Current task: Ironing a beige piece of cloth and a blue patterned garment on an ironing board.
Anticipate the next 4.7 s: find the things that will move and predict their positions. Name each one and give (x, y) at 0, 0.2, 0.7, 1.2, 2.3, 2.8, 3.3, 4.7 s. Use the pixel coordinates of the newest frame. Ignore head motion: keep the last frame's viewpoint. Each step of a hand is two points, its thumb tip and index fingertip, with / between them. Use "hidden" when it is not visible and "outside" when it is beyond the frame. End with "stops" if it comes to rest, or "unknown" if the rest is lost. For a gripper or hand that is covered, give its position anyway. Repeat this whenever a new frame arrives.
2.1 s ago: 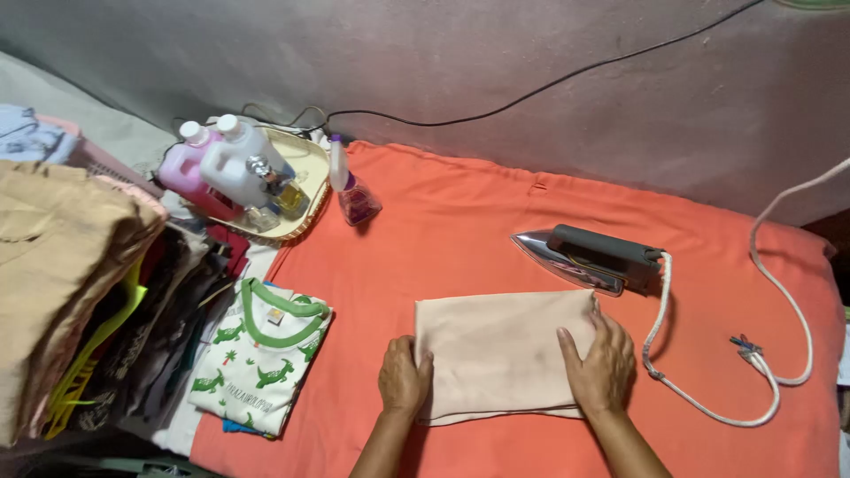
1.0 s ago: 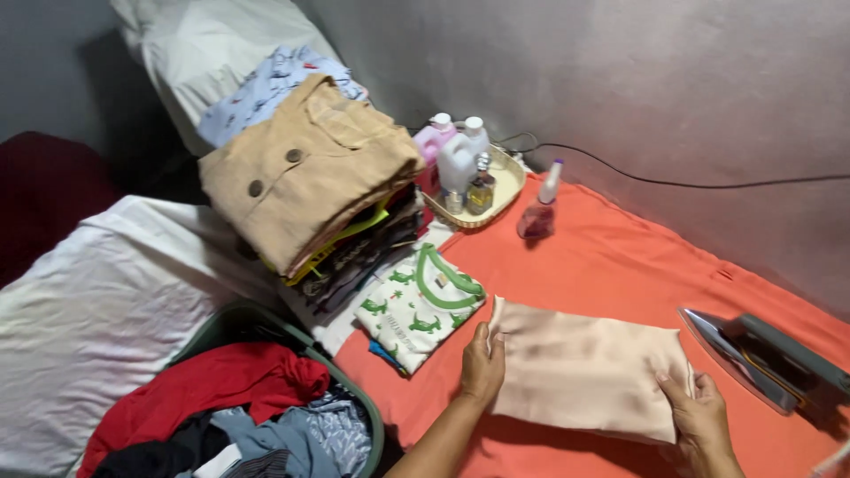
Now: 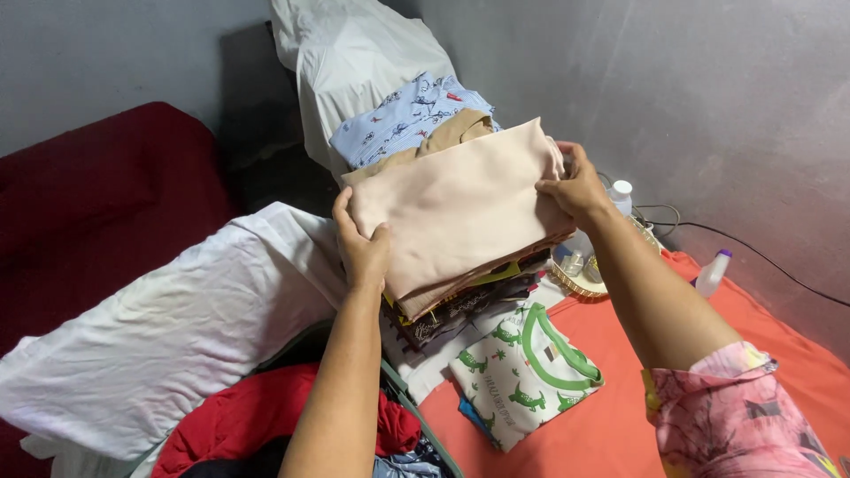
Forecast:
folded beige cloth: (458, 212) (456, 202) (445, 211) (439, 188) stops
red garment: (252, 414) (252, 414) (252, 414) (252, 414) (252, 414) (252, 414) (269, 386) (550, 454)
blue patterned garment: (409, 466) (409, 466) (409, 466) (409, 466) (400, 462) (429, 439) outside outside
left hand: (384, 227)/(350, 195) (382, 225)/(358, 188) (418, 218)/(392, 190) (412, 234)/(385, 198) outside/(360, 477) outside/(356, 477) outside/(362, 461) (407, 438)/(401, 422)
right hand: (535, 184)/(550, 148) (534, 175)/(547, 130) (482, 176)/(494, 151) (527, 198)/(536, 167) outside/(431, 471) (490, 431)/(488, 423) (393, 408)/(393, 397) outside

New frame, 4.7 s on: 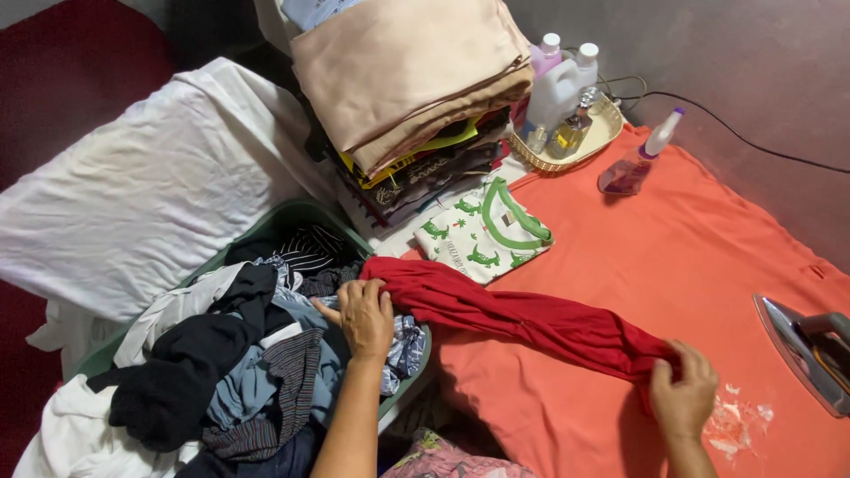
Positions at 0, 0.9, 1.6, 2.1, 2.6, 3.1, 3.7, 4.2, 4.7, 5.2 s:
red garment: (518, 316) (568, 323) (556, 337) (360, 289) (284, 307) (239, 302) (231, 279) (231, 279) (289, 295) (353, 307)
blue patterned garment: (405, 345) (405, 345) (405, 345) (405, 345) (405, 345) (358, 305) (310, 264) (387, 242) (343, 262) (385, 249)
black garment: (186, 372) (186, 372) (186, 372) (186, 372) (159, 381) (178, 310) (181, 333) (209, 322) (217, 360) (217, 360)
black and white striped garment: (308, 248) (308, 248) (308, 248) (308, 248) (308, 248) (308, 248) (308, 248) (356, 213) (316, 224) (327, 218)
left hand: (386, 296)/(380, 284) (506, 313)/(511, 284) (517, 339)/(518, 310) (348, 279)/(333, 254) (253, 306)/(206, 286) (162, 331)/(163, 319) (155, 366)/(162, 332) (193, 347)/(196, 328) (302, 281)/(258, 257) (368, 308)/(329, 270)
right hand: (661, 360)/(666, 347) (564, 323)/(563, 308) (567, 314)/(563, 303) (414, 292)/(402, 266) (347, 321)/(338, 321) (290, 333)/(299, 332) (298, 284)/(292, 282) (463, 188)/(458, 184) (382, 269)/(376, 232) (442, 236)/(441, 217)

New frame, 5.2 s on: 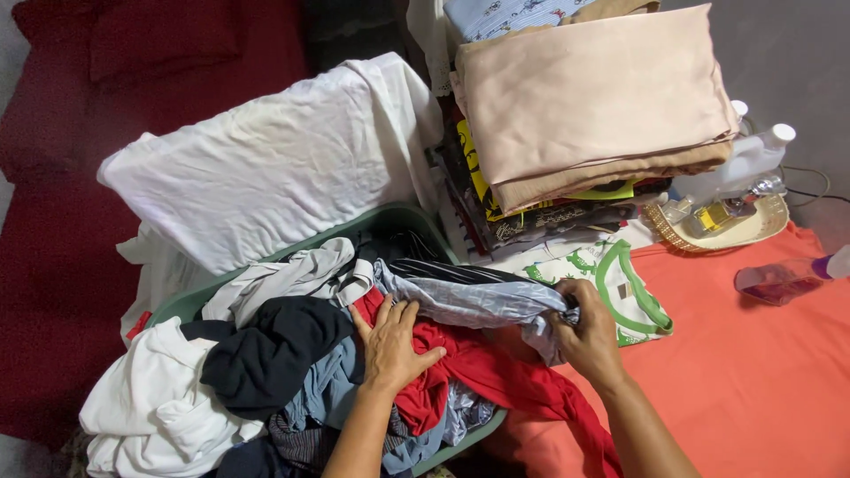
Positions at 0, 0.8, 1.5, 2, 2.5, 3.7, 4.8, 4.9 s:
red garment: (445, 365) (398, 353) (474, 370) (418, 362) (418, 362) (456, 370) (539, 363) (539, 363)
blue patterned garment: (485, 303) (449, 293) (687, 327) (636, 375) (647, 391) outside outside outside
black and white striped garment: (458, 270) (477, 279) (477, 279) (537, 296) (528, 312) (523, 318) stops
left hand: (442, 353)/(413, 298) (499, 325)/(497, 308) (498, 356)/(464, 310) (507, 353)/(516, 325) (508, 363)/(512, 316) (548, 423)/(557, 412) outside/(761, 469) (707, 474)/(738, 467)
right hand: (552, 312)/(561, 294) (479, 320)/(485, 277) outside/(842, 289) (741, 419)/(781, 402) (709, 463)/(720, 449) outside outside outside

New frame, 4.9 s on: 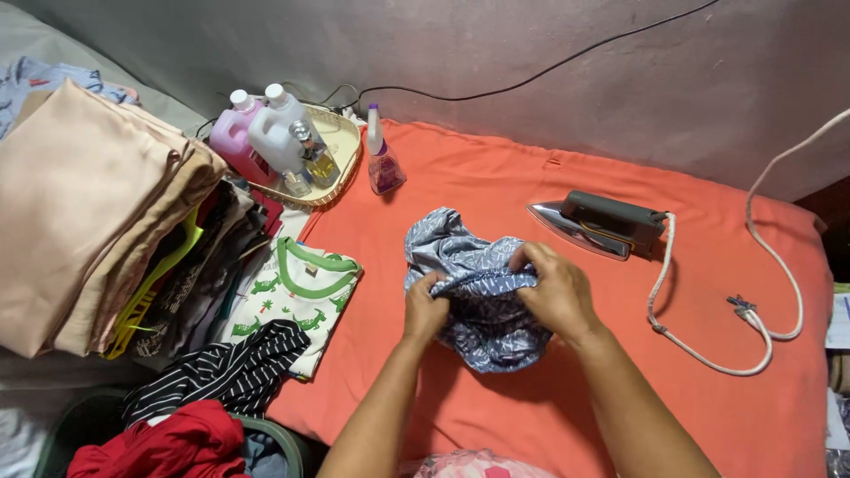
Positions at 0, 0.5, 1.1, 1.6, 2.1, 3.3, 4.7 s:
blue patterned garment: (475, 289) (475, 283) (483, 298) (506, 290) (512, 306) (522, 326) (519, 364)
left hand: (441, 299)/(447, 276) (477, 293)/(480, 275) (458, 270)/(483, 268) (526, 345)/(508, 282) (482, 302)/(502, 292) (522, 350)/(531, 336) (488, 325)/(494, 307)
right hand: (514, 284)/(514, 267) (498, 314)/(498, 292) (519, 298)/(524, 269) (508, 303)/(505, 287) (545, 283)/(529, 279) (522, 311)/(514, 305) (536, 366)/(543, 327)

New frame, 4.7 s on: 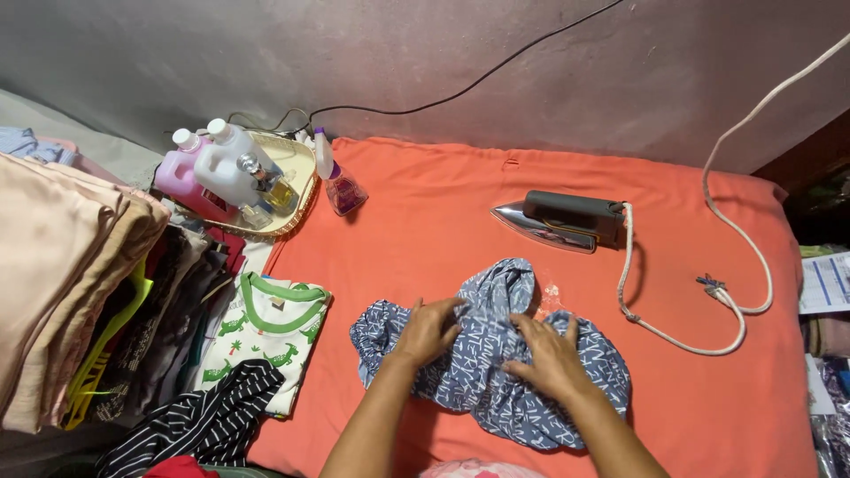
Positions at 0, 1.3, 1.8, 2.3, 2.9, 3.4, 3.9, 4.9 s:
blue patterned garment: (491, 358) (482, 338) (492, 347) (486, 339) (502, 339) (501, 328) (511, 323) (541, 314)
left hand: (456, 324)/(460, 305) (345, 285)/(360, 281) (476, 342)/(468, 303) (431, 331)/(447, 304) (410, 287)/(439, 284) (497, 340)/(497, 308) (481, 323)/(490, 306) (323, 262)/(343, 263)
right hand: (508, 357)/(510, 317) (640, 369)/(637, 354) (493, 312)/(476, 294) (500, 291)/(518, 264) (561, 308)/(559, 301) (495, 337)/(488, 327) (502, 315)/(495, 309) (717, 283)/(734, 272)

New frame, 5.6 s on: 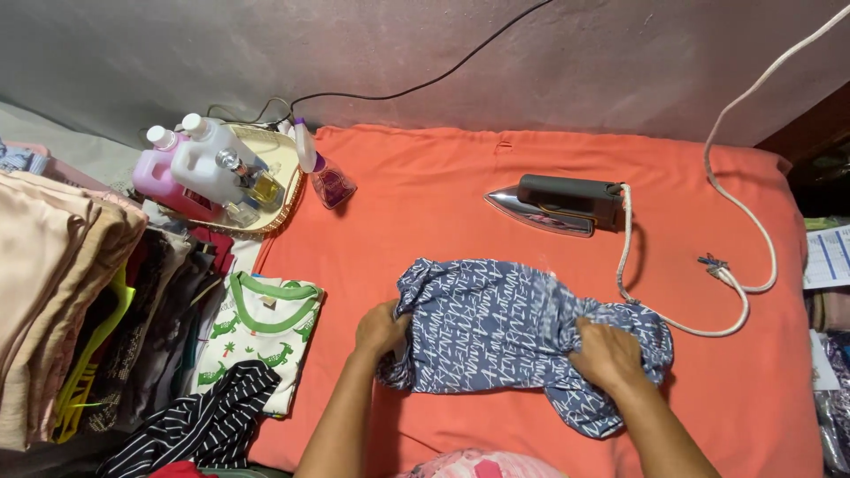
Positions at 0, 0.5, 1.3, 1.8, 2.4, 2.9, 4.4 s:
blue patterned garment: (511, 332) (524, 255) (497, 349) (497, 347) (505, 343) (463, 236) (462, 252)
clothes iron: (558, 204) (558, 204) (558, 204) (545, 199) (639, 219) (657, 232) (657, 232)
left hand: (409, 314)/(395, 301) (308, 239)/(316, 225) (384, 307)/(361, 279) (384, 285)/(368, 281) (395, 264)/(377, 258) (347, 196)/(332, 188) (465, 340)/(471, 329)
right hand: (566, 360)/(588, 314) (662, 282)/(685, 260) (612, 282)/(607, 272) (560, 211)/(556, 185) (597, 252)/(600, 214) (589, 155)/(588, 133) (590, 308)/(595, 304)

